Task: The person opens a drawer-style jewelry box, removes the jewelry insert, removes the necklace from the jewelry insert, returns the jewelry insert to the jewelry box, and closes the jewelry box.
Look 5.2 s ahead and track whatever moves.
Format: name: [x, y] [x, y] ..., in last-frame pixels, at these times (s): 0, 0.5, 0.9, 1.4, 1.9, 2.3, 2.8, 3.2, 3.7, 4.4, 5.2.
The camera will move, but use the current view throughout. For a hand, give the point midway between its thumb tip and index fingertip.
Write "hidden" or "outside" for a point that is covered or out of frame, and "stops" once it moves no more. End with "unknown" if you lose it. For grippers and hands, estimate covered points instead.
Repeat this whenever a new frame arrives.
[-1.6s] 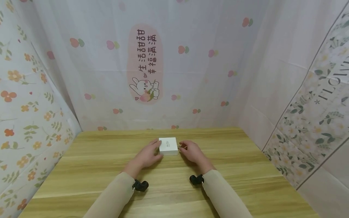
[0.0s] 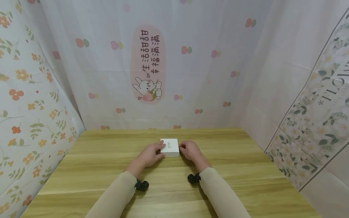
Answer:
right hand: [181, 150] [183, 149] [183, 149] [184, 149] [185, 150] [185, 149] [186, 149] [186, 149] [187, 149] [190, 149] [191, 149]

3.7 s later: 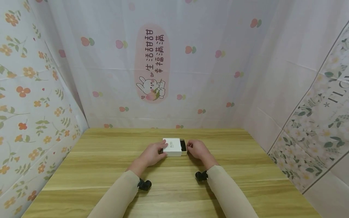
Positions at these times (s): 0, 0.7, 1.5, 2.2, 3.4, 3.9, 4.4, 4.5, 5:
right hand: [190, 149] [192, 149] [193, 149] [194, 149] [197, 149] [198, 148] [199, 149] [198, 149] [198, 143]

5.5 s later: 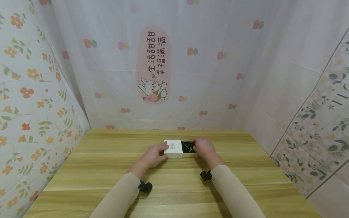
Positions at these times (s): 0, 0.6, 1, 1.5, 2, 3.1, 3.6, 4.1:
black square jewelry insert: [188, 147] [188, 147] [188, 147] [189, 146] [189, 145] [189, 139] [188, 131] [183, 128]
silver pendant necklace: [190, 148] [190, 148] [190, 147] [191, 145] [190, 145] [191, 138] [189, 132] [185, 130]
right hand: [196, 145] [195, 148] [196, 146] [196, 142] [196, 141] [198, 138] [197, 131] [193, 129]

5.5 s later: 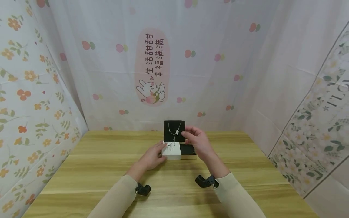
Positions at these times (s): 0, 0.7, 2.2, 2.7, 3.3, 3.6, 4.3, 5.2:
silver pendant necklace: [176, 133] [175, 132] [176, 131] [178, 130] [174, 123] [173, 117] [161, 108] [147, 103]
left hand: [168, 151] [160, 127] [179, 133] [178, 133] [174, 122] [172, 116] [160, 102] [145, 95]

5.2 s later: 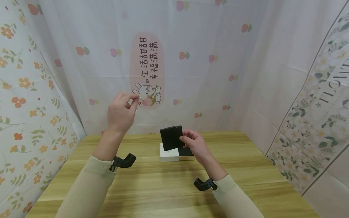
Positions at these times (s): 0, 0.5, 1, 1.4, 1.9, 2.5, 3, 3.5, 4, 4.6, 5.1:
silver pendant necklace: [142, 105] [142, 105] [138, 105] [136, 108] [134, 115] [127, 123] [123, 132] [118, 140] [120, 150] [121, 158] [122, 158]
left hand: [139, 98] [139, 98] [137, 98] [135, 104] [133, 113] [127, 120] [122, 127] [119, 133] [121, 143] [122, 156] [121, 160]

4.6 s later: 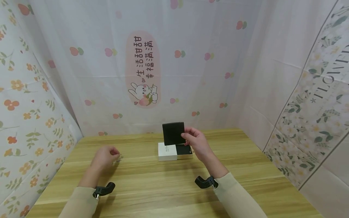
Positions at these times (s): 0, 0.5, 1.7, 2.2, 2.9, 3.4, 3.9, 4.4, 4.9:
black square jewelry insert: [174, 133] [174, 134] [176, 133] [177, 133] [178, 133] [179, 132] [182, 133] [185, 138] [186, 144]
left hand: [120, 156] [119, 160] [139, 150] [159, 152] [165, 155] [164, 155] unknown
right hand: [184, 134] [184, 135] [186, 133] [186, 134] [187, 134] [188, 133] [191, 133] [193, 137] [194, 142]

